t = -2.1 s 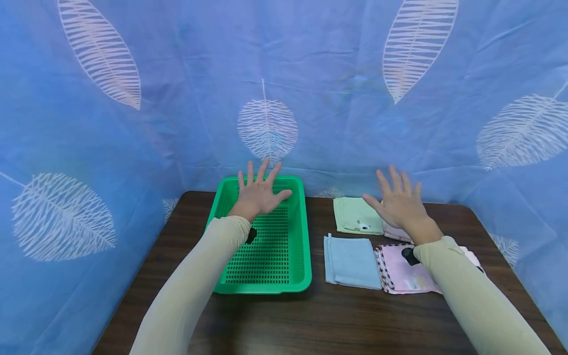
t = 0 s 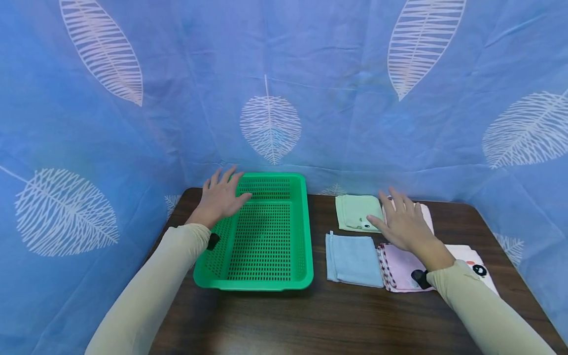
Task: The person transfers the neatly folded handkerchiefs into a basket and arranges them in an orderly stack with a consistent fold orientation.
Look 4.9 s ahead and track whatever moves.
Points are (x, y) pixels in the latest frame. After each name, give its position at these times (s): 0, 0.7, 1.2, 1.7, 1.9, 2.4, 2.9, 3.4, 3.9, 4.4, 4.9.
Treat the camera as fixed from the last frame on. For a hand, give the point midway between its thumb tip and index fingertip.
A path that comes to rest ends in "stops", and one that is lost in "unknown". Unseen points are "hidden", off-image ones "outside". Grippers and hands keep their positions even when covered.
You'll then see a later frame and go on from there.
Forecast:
left hand: (253, 182) (243, 192) (240, 201) (234, 206) (232, 208) (231, 210) (228, 211) unknown
right hand: (381, 203) (384, 213) (381, 219) (379, 227) (378, 228) (378, 233) (377, 240) (376, 245) (378, 250) unknown

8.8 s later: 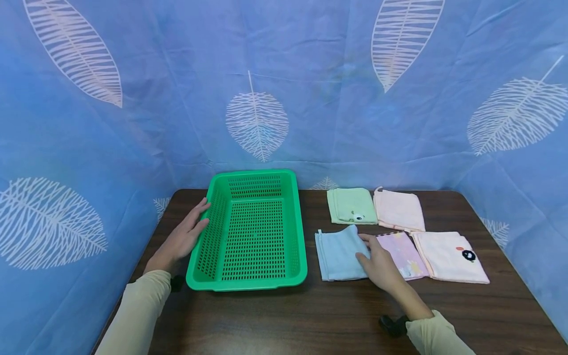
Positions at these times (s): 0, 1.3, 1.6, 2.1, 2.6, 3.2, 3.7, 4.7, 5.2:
folded light blue handkerchief: (342, 253) (344, 247) (346, 244) (349, 240) (348, 231) (339, 212) (326, 202) (294, 194) (283, 192)
right hand: (365, 244) (364, 234) (365, 231) (366, 226) (367, 218) (359, 198) (344, 188) (314, 180) (304, 180)

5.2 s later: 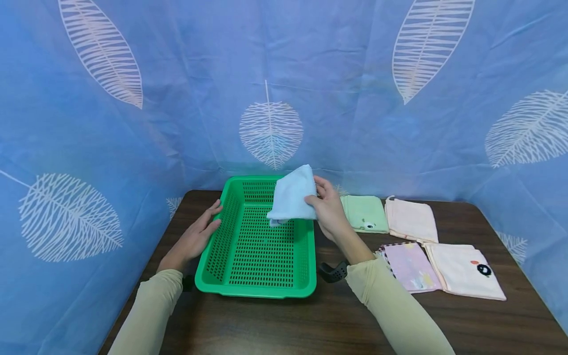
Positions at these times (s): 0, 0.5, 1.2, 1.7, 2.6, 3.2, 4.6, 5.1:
folded light blue handkerchief: (295, 196) (285, 198) (272, 196) (264, 196) (260, 200) (260, 201) (258, 211) (258, 213)
right hand: (315, 186) (305, 188) (293, 186) (285, 187) (278, 192) (279, 195) (280, 205) (282, 208)

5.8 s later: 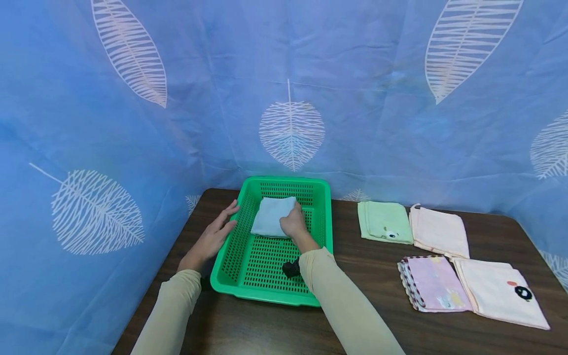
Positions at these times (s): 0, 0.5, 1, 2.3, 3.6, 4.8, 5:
right hand: (298, 210) (293, 203) (287, 201) unknown

